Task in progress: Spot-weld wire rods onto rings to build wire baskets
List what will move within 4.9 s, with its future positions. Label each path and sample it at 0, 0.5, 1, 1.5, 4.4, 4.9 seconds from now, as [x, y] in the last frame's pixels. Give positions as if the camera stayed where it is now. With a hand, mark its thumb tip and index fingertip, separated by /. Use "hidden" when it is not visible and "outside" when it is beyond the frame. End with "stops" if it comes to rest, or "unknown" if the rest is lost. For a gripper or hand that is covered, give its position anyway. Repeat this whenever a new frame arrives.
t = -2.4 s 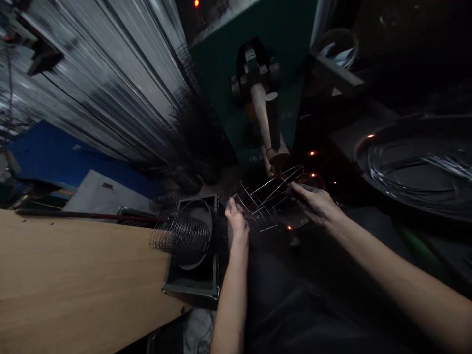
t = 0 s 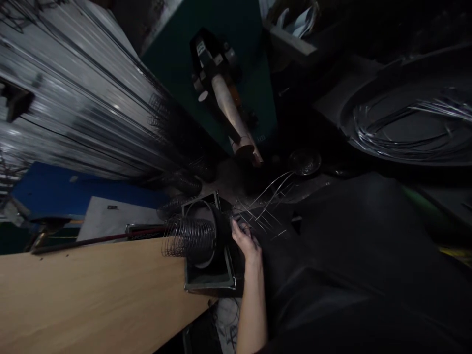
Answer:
wire basket frame: [261, 209] [260, 208] [258, 207] [260, 209] [261, 193] [250, 194]

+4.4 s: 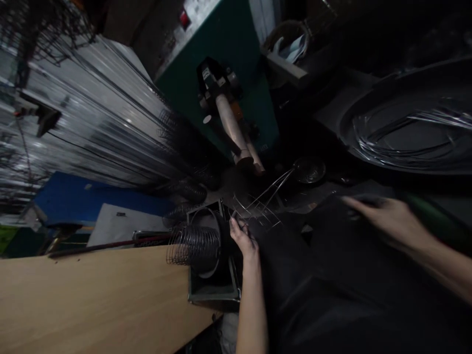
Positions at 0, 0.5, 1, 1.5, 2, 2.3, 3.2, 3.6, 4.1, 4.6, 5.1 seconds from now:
wire basket frame: [263, 201] [252, 202] [254, 201] [252, 198] [251, 193] [253, 190] [282, 235] [279, 233] [280, 236] [277, 242] [278, 243]
left hand: [231, 218]/[234, 214] [225, 216]/[234, 214] [225, 209]/[233, 206] [224, 202]/[230, 198] [223, 201]/[227, 196] [222, 200]/[226, 195] [250, 250]/[251, 261] [251, 248]/[253, 263] [251, 253]/[251, 268] [239, 260]/[241, 275] [241, 261]/[243, 279]

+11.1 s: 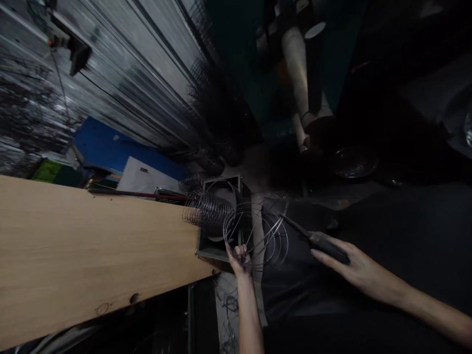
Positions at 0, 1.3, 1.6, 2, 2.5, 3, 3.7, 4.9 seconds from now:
wire basket frame: [257, 230] hidden [263, 232] [262, 224] [265, 224] [263, 224] [264, 224] [267, 225]
long-nose pliers with black and yellow handles: [313, 239] hidden [313, 237] [338, 242] [337, 241] [324, 240] [336, 240] [338, 232]

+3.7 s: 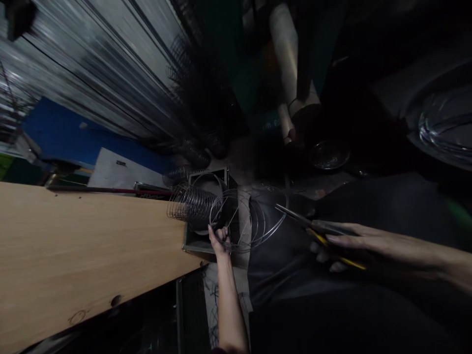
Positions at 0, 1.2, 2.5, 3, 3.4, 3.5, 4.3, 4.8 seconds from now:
wire basket frame: [249, 216] [252, 217] [215, 208] [224, 215] [234, 222] [247, 228] [267, 219] [263, 211]
long-nose pliers with black and yellow handles: [316, 229] [317, 221] hidden hidden [339, 221] [341, 221] [339, 220] [310, 209]
right hand: [324, 234]/[306, 230] [320, 232]/[320, 232] unknown

